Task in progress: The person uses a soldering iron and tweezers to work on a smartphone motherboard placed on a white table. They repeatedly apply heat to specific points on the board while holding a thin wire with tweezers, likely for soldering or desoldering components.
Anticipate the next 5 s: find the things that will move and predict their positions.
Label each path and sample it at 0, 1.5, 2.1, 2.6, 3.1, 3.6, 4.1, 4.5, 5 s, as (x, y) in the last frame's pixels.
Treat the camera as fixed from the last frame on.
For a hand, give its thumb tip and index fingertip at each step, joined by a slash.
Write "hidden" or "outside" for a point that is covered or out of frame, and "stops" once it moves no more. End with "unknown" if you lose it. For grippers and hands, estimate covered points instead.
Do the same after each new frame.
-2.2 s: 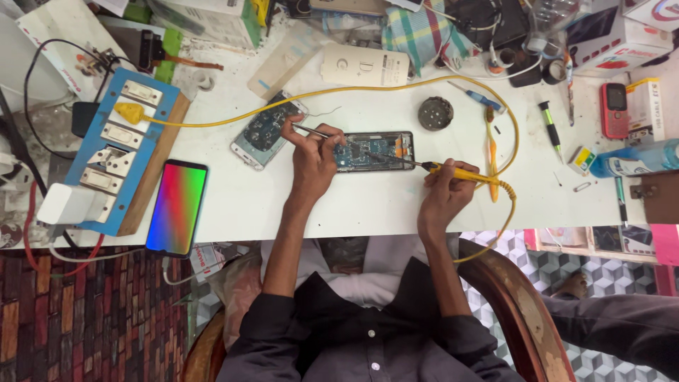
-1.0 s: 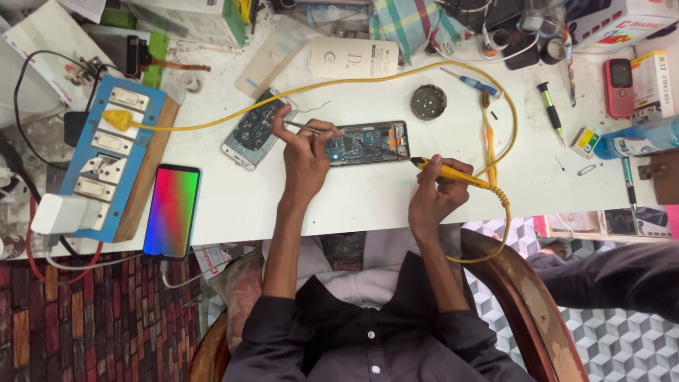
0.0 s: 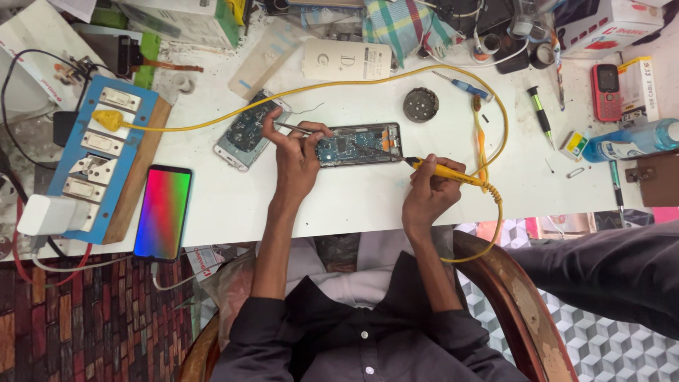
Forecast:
left hand: (314, 131)/(289, 110) (312, 129)/(295, 104) (315, 130)/(288, 96) (320, 127)/(291, 98) (316, 120)/(289, 89) (317, 121)/(293, 91) (317, 123)/(298, 100) (316, 126)/(295, 102) (317, 129)/(300, 113)
right hand: (431, 156)/(432, 162) (437, 148)/(432, 155) (431, 159)/(431, 162) (435, 153)/(433, 157) (437, 151)/(434, 157) stops

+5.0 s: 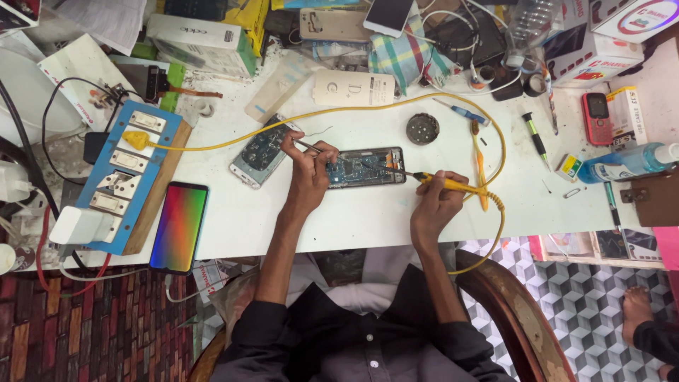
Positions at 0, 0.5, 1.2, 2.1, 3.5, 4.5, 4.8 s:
right hand: (442, 173)/(439, 177) (445, 170)/(440, 175) (443, 169)/(439, 174) (448, 169)/(442, 175) (440, 168)/(436, 173) (436, 146)/(432, 155) (447, 175)/(442, 179)

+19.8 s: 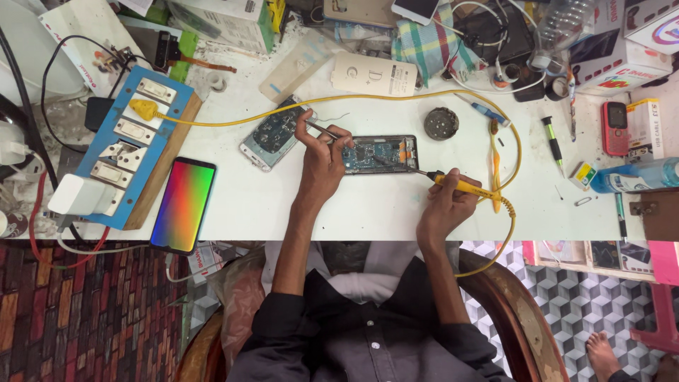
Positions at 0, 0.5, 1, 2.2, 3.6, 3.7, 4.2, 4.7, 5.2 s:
right hand: (456, 171)/(450, 178) (457, 171)/(453, 176) (450, 171)/(448, 176) (451, 172)/(449, 178) (478, 177)/(484, 184) (479, 179)/(483, 182) (477, 177)/(471, 184) (508, 145)/(499, 151) (504, 139)/(497, 146)

